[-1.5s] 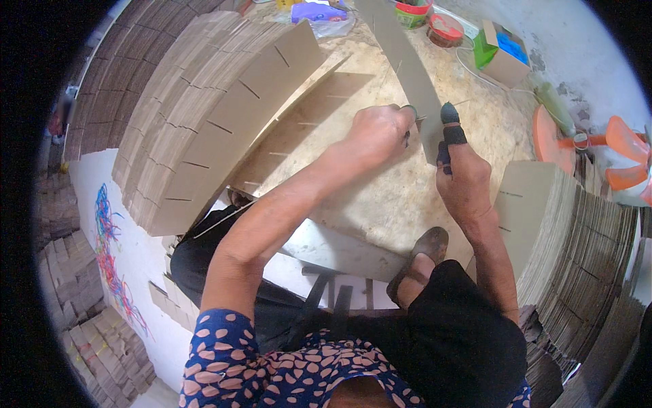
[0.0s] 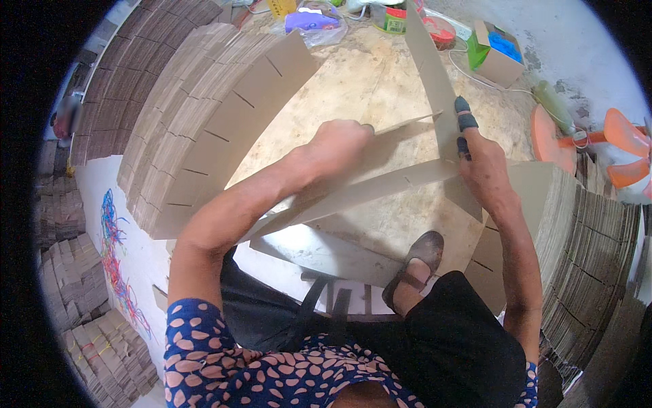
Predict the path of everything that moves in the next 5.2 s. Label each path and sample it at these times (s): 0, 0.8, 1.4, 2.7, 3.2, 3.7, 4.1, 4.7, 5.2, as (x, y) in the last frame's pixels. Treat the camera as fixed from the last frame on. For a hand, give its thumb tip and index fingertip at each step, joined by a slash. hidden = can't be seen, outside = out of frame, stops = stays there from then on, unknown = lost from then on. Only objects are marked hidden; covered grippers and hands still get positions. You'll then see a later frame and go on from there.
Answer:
short three-slot cardboard divider: (438, 97) (389, 124) (385, 114) (402, 135) (467, 85) (474, 139) stops
long slotted cardboard strip: (357, 194) (340, 212) (320, 215) (352, 228) (393, 181) (404, 222) (405, 233) (384, 227) (384, 218)
long slotted cardboard strip: (341, 171) (316, 175) (322, 168) (343, 199) (377, 150) (309, 214) stops
long slotted cardboard strip: (239, 133) (239, 133) (236, 114) (286, 149) (342, 103) (292, 176) stops
short three-slot cardboard divider: hidden hidden hidden hidden hidden (535, 222) (553, 250) (448, 135) (469, 111)
short three-slot cardboard divider: hidden hidden hidden hidden hidden hidden hidden (320, 32) (389, 115)
left hand: (352, 151)/(356, 144) (390, 139)/(382, 135) (227, 88)/(224, 87) (349, 146)/(346, 139) (299, 259)/(299, 221) (328, 243)/(328, 234) (344, 233)/(343, 228) (354, 223)/(345, 220) (348, 230)/(347, 222)
right hand: (466, 153)/(466, 137) (440, 159)/(437, 146) (422, 153)/(420, 137) (420, 152)/(415, 139) (489, 86)/(483, 72) (520, 279)/(533, 270) (540, 290)/(555, 277) (515, 154)/(516, 132) (524, 131)/(523, 114)

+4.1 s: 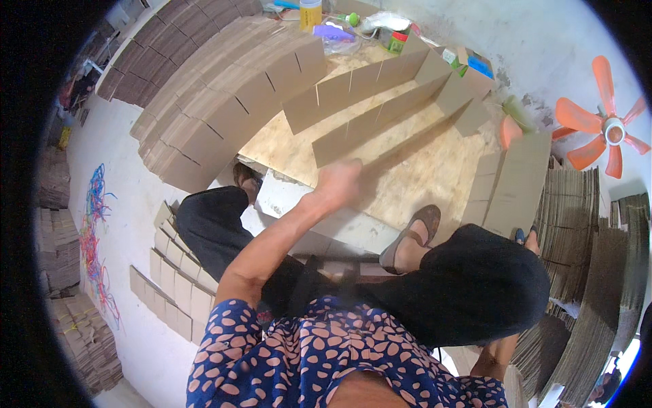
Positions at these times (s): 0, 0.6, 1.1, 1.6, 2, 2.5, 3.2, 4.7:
long slotted cardboard strip: (410, 143) (393, 146) (392, 144) (374, 163) (365, 169) (353, 163) (353, 163) (374, 183)
long slotted cardboard strip: (351, 87) (351, 87) (351, 87) (351, 87) (351, 87) (306, 96) (317, 113) (293, 138)
short three-slot cardboard divider: (520, 184) (436, 87) (446, 84) (388, 106) (363, 103) (358, 97) (347, 114) (285, 170)
short three-slot cardboard divider: hidden (376, 25) (396, 87) (415, 83) (415, 83) (415, 83) (415, 83) (386, 113)
left hand: (353, 177)/(352, 173) (361, 171)/(354, 167) (355, 178)/(355, 170) (352, 176)/(353, 172) (354, 183)/(355, 176) (297, 98)/(290, 82) (308, 114)/(307, 113) (351, 199)/(343, 193)
right hand: (519, 241)/(530, 230) (478, 114)/(478, 103) (486, 108)/(485, 100) (432, 133)/(428, 108) (410, 143)/(413, 132) (416, 146)/(411, 120) (404, 152)/(402, 149) (455, 149)/(449, 122)

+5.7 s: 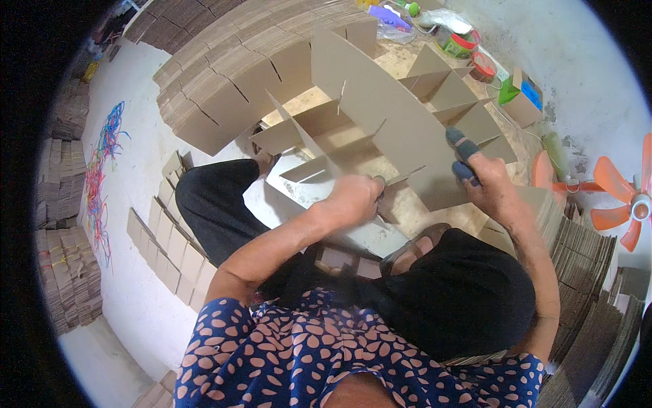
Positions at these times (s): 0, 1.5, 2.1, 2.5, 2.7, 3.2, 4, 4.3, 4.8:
long slotted cardboard strip: (395, 184) (428, 183) (422, 192) (417, 185) (417, 181) (417, 180) (412, 179) (418, 175) (457, 169)
short three-slot cardboard divider: (387, 122) (351, 149) stops
short three-slot cardboard divider: hidden (531, 237) (493, 155) (436, 117) (428, 117) (433, 122) (393, 141) (382, 137) (382, 137)
left hand: (372, 199)/(371, 194) (377, 190)/(376, 185) (387, 192)/(384, 186) (392, 192)/(393, 183) (396, 189)/(395, 185) (396, 195)/(394, 185) (383, 189)/(385, 180) (384, 185)/(378, 177) (436, 165)/(429, 154)
right hand: (466, 177)/(466, 166) (514, 277)/(525, 275) (520, 206)/(537, 187) (495, 154)/(497, 127) (493, 153)/(489, 123) (487, 145)/(488, 136) (426, 183)/(430, 172) (495, 206)/(514, 194) (529, 249)/(535, 253)

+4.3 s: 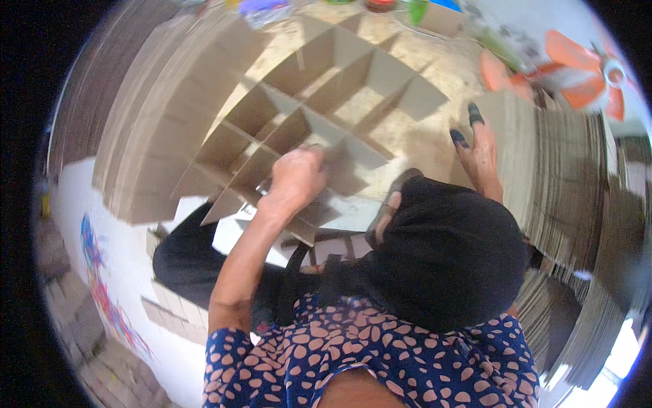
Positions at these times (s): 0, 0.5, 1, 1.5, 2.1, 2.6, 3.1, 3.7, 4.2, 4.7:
long slotted cardboard strip: (341, 146) (364, 121) (366, 135) (358, 140) (363, 140) (357, 139) (366, 134) (366, 129) (369, 131) (346, 143)
short three-slot cardboard divider: (489, 143) (501, 145) (517, 119) (486, 132) (479, 139) (443, 66) (344, 50) (329, 59) (332, 64) (323, 86)
left hand: (322, 168)/(313, 163) (364, 121)/(351, 113) (354, 148)/(352, 143) (355, 148)/(344, 144) (352, 146)/(344, 145) (350, 151)/(344, 146) (352, 151)/(349, 148) (354, 151)/(350, 149) (356, 151)/(353, 147) (341, 166)/(344, 152)
right hand: (454, 132)/(471, 110) (515, 160)/(523, 161) (539, 142)/(546, 142) (518, 149)/(523, 150) (492, 174)/(507, 168) (494, 102)/(504, 83) (424, 49)/(424, 36) (415, 48)/(409, 37) (398, 64)/(391, 55) (367, 70)/(363, 65)

